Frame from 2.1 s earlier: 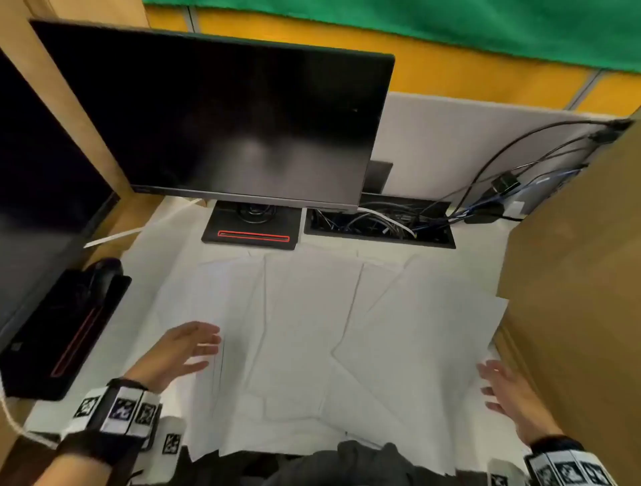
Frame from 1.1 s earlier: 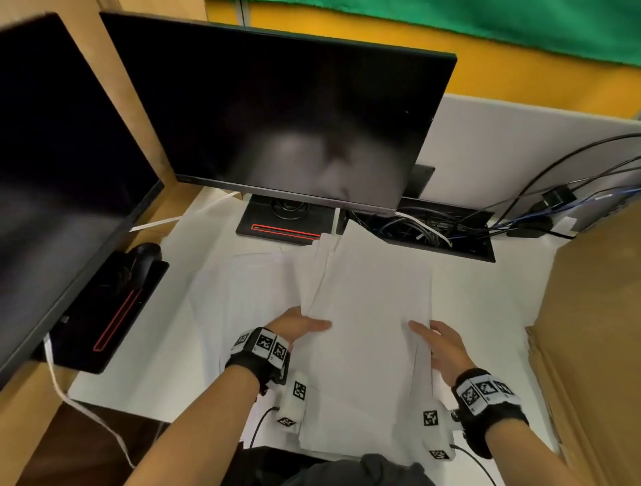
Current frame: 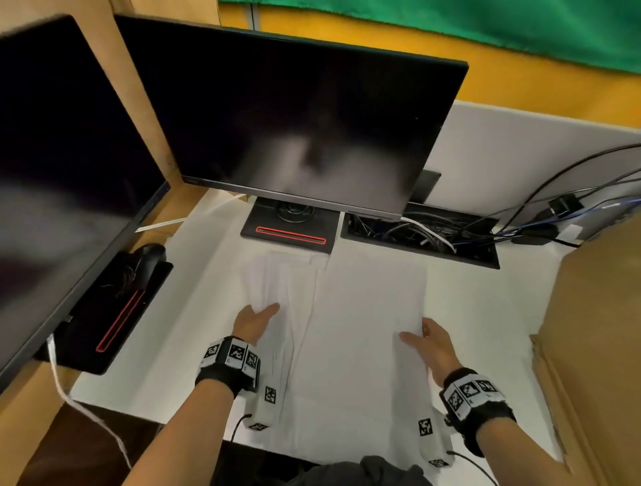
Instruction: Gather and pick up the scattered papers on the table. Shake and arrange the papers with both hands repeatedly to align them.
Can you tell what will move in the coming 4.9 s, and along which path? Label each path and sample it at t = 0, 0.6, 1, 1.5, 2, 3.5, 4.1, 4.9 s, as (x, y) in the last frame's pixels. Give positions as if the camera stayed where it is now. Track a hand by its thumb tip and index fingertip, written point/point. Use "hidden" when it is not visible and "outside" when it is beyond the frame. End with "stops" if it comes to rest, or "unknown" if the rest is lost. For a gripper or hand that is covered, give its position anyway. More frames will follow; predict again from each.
stack of white papers: (346, 351) (368, 284) (374, 273) (369, 276) (383, 264) (380, 265) (368, 242) (355, 298)
left hand: (283, 300)/(262, 308) (323, 310)/(319, 283) (329, 285)/(310, 250) (327, 279)/(311, 246) (342, 271)/(320, 231) (381, 250)/(362, 205) (271, 233)/(278, 226) (287, 284)/(281, 274)
right hand: (400, 334)/(405, 323) (402, 318)/(398, 295) (427, 302)/(427, 278) (412, 297)/(419, 270) (436, 285)/(442, 249) (427, 232)/(421, 218) (465, 276)/(460, 251) (433, 309)/(434, 293)

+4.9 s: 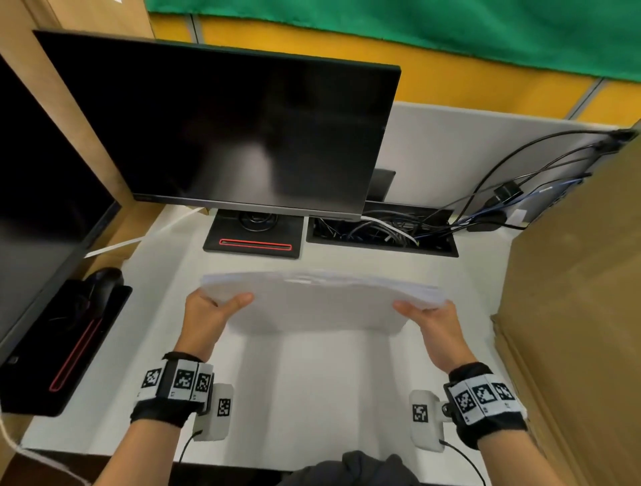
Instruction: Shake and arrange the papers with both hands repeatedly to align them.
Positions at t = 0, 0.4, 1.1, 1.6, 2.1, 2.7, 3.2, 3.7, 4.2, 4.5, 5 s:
stack of white papers: (320, 301) (320, 301) (321, 294) (329, 250) (326, 251) (329, 273) (332, 266) (335, 265) (331, 268) (336, 250) (331, 269)
left hand: (251, 294)/(245, 286) (223, 268)/(236, 275) (332, 296)/(329, 257) (278, 254)/(291, 249) (293, 279)/(281, 262) (298, 288)/(286, 271) (300, 226)/(281, 218) (249, 191)/(272, 202) (276, 270)/(278, 258) (275, 259)/(280, 247) (272, 282)/(273, 262)
right hand: (397, 303)/(397, 287) (421, 273)/(414, 281) (423, 257)/(415, 263) (364, 272)/(371, 256) (374, 277)/(379, 258) (370, 283)/(373, 268) (417, 218)/(396, 222) (419, 209)/(398, 213) (404, 243)/(404, 223) (391, 264)/(389, 254) (381, 286)/(384, 273)

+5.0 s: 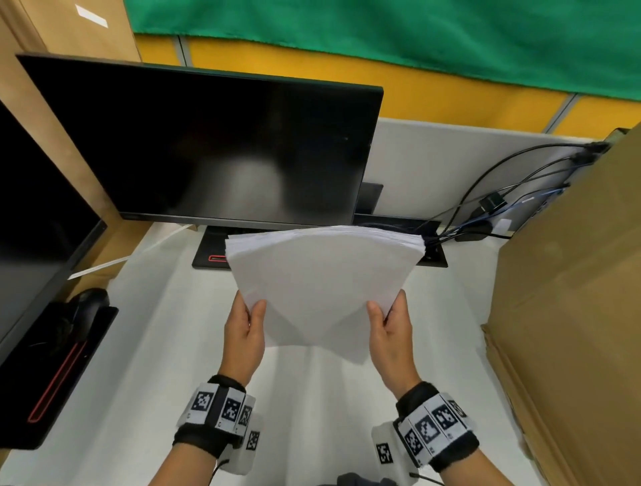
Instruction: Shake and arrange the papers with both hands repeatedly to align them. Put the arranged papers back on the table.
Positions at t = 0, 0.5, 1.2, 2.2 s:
stack of white papers: (320, 286) (322, 286) (326, 288) (292, 270)
left hand: (262, 300)/(262, 280) (254, 233)/(256, 225) (248, 215)/(255, 222) (226, 264)/(231, 247)
right hand: (371, 301)/(374, 288) (406, 247)/(398, 240) (411, 230)/(403, 253) (349, 278)/(351, 278)

